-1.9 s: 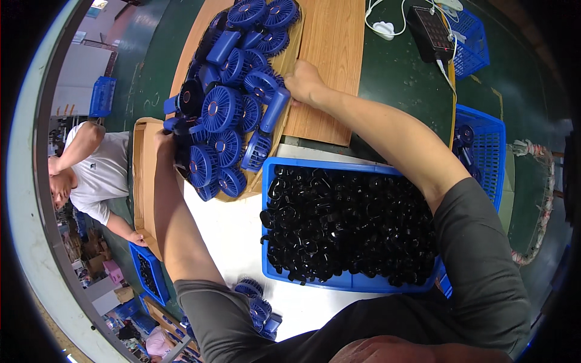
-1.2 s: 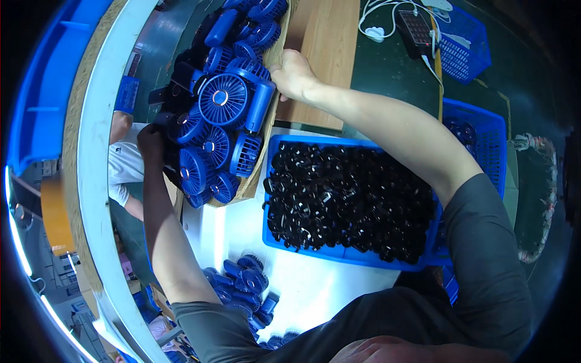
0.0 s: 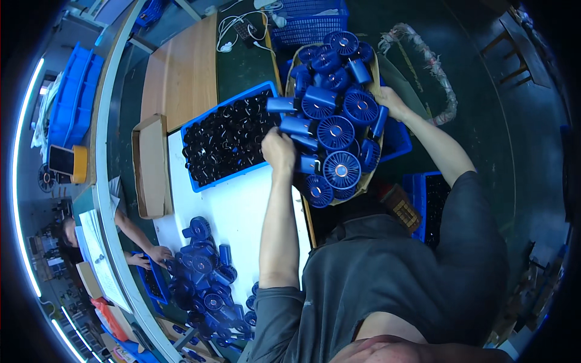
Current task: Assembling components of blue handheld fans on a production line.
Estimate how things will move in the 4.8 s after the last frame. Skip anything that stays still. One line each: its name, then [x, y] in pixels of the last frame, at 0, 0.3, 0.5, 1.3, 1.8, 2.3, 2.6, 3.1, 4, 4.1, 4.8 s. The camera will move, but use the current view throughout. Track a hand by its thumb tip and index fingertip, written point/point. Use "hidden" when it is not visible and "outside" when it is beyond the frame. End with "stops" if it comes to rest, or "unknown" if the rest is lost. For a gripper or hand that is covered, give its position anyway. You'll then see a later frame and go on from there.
shallow cardboard tray: [334, 123] [349, 124] [346, 130] [356, 132] [365, 139] [377, 144] [386, 153] [390, 161] [318, 86] [302, 83] [203, 98]
batch of blue handheld fans: [334, 120] [348, 127] [346, 135] [354, 134] [343, 106] [338, 97] [342, 99] [344, 115] stops
left hand: [284, 133]/[280, 130] [306, 137]/[302, 134] [311, 136]/[309, 135] [319, 129]/[318, 132] [320, 125]/[323, 129] [323, 141]/[327, 144] [326, 145]/[331, 148] [324, 156]/[330, 160] [273, 137]/[279, 132] [253, 135]/[260, 130] [314, 263]/[317, 258]
right hand: [374, 98]/[368, 97] [380, 112]/[374, 110] [377, 119]/[372, 118] [380, 111]/[379, 112] [384, 105]/[386, 105] [407, 119]/[409, 121] [413, 126]/[415, 127] [422, 133]/[424, 133] [404, 81]/[393, 66] [387, 76]/[375, 61] [312, 53]/[315, 57]

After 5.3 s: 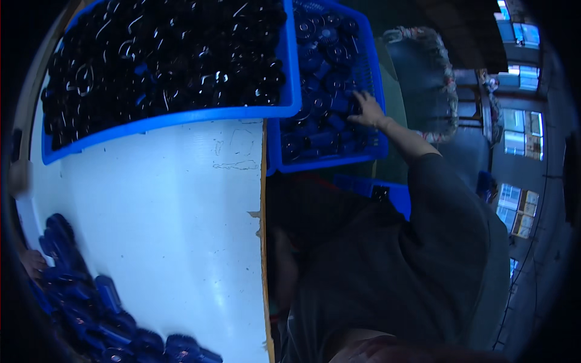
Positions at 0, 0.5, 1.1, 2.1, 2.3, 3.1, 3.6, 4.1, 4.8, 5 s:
blue handheld fan: hidden hidden hidden [202, 335] [252, 307] [274, 322] [240, 318] [275, 329] [284, 235] [326, 101]
small black plastic clip: hidden hidden hidden hidden hidden hidden [252, 285] [281, 333] hidden hidden
left hand: [270, 226]/[270, 228] [271, 227]/[278, 224] [260, 239]/[249, 241] [224, 322]/[213, 326] [283, 309]/[248, 311] [306, 328]/[261, 289] [261, 299]/[237, 290] [297, 321]/[278, 301] [280, 281]/[225, 307] [197, 356]/outside
right hand: [354, 118]/[359, 93] [362, 118]/[365, 109] [346, 98]/[347, 85] [292, 269]/[273, 268] [296, 294]/[274, 291] [133, 120]/[121, 110] [249, 280]/[231, 286] [286, 320]/[276, 334] [311, 251]/[276, 239] [329, 122]/[315, 103]

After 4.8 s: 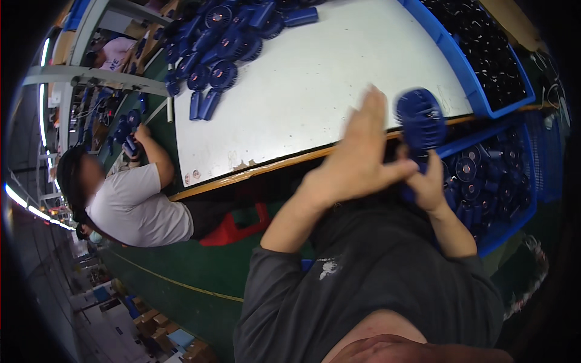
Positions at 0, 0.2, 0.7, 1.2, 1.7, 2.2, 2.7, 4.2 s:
blue handheld fan: [418, 136] [484, 174] hidden hidden hidden hidden hidden hidden
blue handheld fan: [219, 83] [219, 83] [245, 113] [346, 125] [320, 129] [327, 107] [306, 118] [335, 150]
small black plastic clip: hidden hidden hidden hidden hidden [374, 123] [391, 129] [337, 152]
left hand: [382, 138]/[352, 87] [228, 96]/[204, 87] [260, 113]/[259, 110] [347, 142]/[371, 123] [355, 158]/[353, 146] [361, 112]/[357, 102] [344, 128]/[338, 117] [345, 166]/[365, 158]
right hand: [405, 170]/[410, 134] [472, 184]/[478, 170] [450, 175]/[453, 162] [371, 135]/[377, 123] [454, 23]/[450, 20] [377, 124]/[373, 118] [390, 134]/[390, 116] [351, 161]/[344, 141]

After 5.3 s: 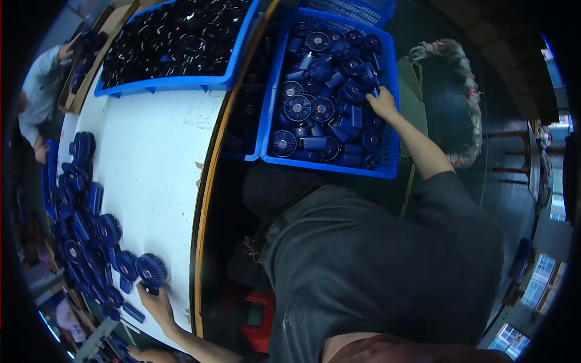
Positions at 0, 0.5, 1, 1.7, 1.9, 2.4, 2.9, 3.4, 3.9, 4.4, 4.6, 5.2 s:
blue handheld fan: [152, 273] [208, 248] [185, 239] [179, 258] [175, 253] [174, 257] [194, 238] [227, 183] [361, 63] hidden hidden hidden
small black plastic clip: hidden hidden hidden hidden hidden [203, 225] [187, 237] hidden hidden hidden hidden hidden
blue handheld fan: [127, 270] [127, 270] [127, 270] [127, 270] [127, 270] [127, 270] [127, 270] [127, 270] [129, 266] [151, 270] [187, 241] [168, 247]
left hand: [159, 285]/[146, 279] [184, 276]/[179, 244] [220, 248]/[204, 217] [209, 254]/[194, 243] [205, 242]/[192, 234] [198, 232]/[186, 228] [175, 261]/[185, 224] [264, 203]/[207, 175] [134, 265]/[118, 273] [129, 294]/[127, 263] [155, 289]/[155, 235] [207, 247]/[184, 226]
right hand: [367, 96]/[375, 92] [251, 233]/[235, 211] [191, 142]/[189, 135] [180, 59]/[181, 58] [173, 44]/[172, 39] [214, 230]/[209, 222] [205, 255]/[185, 246] [256, 217]/[233, 188] [354, 61]/[360, 53] [234, 231]/[204, 200] [226, 236]/[197, 215] [181, 65]/[173, 64]

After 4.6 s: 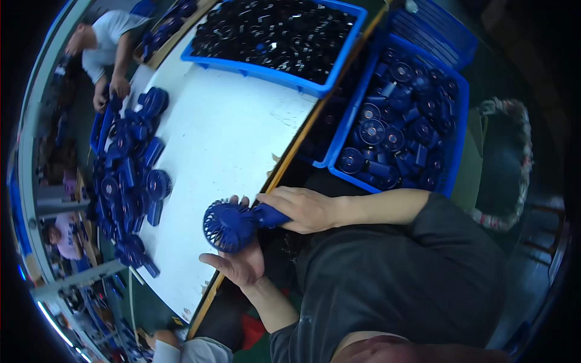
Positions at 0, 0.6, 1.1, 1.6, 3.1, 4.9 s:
blue handheld fan: [243, 222] [225, 223] [216, 228] [258, 222] [440, 52] [441, 74]
small black plastic clip: hidden hidden [253, 203] [247, 222] hidden hidden
left hand: [195, 256]/[212, 208] [263, 234]/[247, 209] [251, 209]/[239, 202] [244, 233]/[268, 201] [300, 214]/[288, 206] [269, 253]/[257, 241]
right hand: [279, 229]/[261, 202] [280, 61]/[272, 57] [264, 196]/[257, 189] [262, 228]/[248, 217] [438, 54]/[447, 45] [432, 82]/[439, 76]

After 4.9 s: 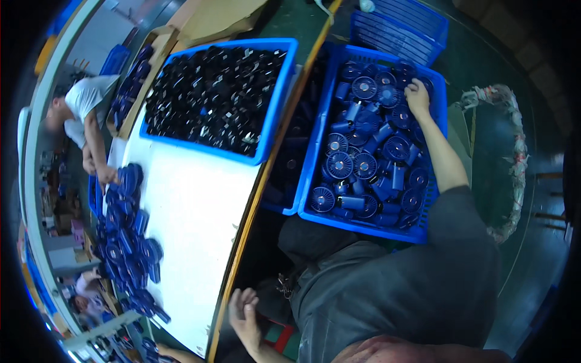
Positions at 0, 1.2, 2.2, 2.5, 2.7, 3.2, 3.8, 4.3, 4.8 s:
blue handheld fan: [153, 256] [221, 287] [191, 291] [217, 296] [232, 281] [233, 280] [397, 80] hidden hidden
small black plastic clip: hidden hidden [199, 261] [251, 284] [246, 286] hidden hidden hidden hidden
left hand: [250, 306]/[241, 295] [200, 293]/[201, 280] [216, 278]/[204, 269] [248, 283]/[238, 278] [261, 289]/[257, 276] [250, 285]/[247, 263] [190, 308]/[170, 308] [168, 307]/[161, 314] [164, 308]/[156, 319]
right hand: [397, 90]/[404, 80] [240, 302]/[232, 286] [204, 244]/[201, 240] [256, 288]/[256, 284] [255, 291]/[247, 284] [263, 294]/[241, 279] [385, 80]/[390, 69] [307, 232]/[301, 224] [300, 254]/[291, 248]

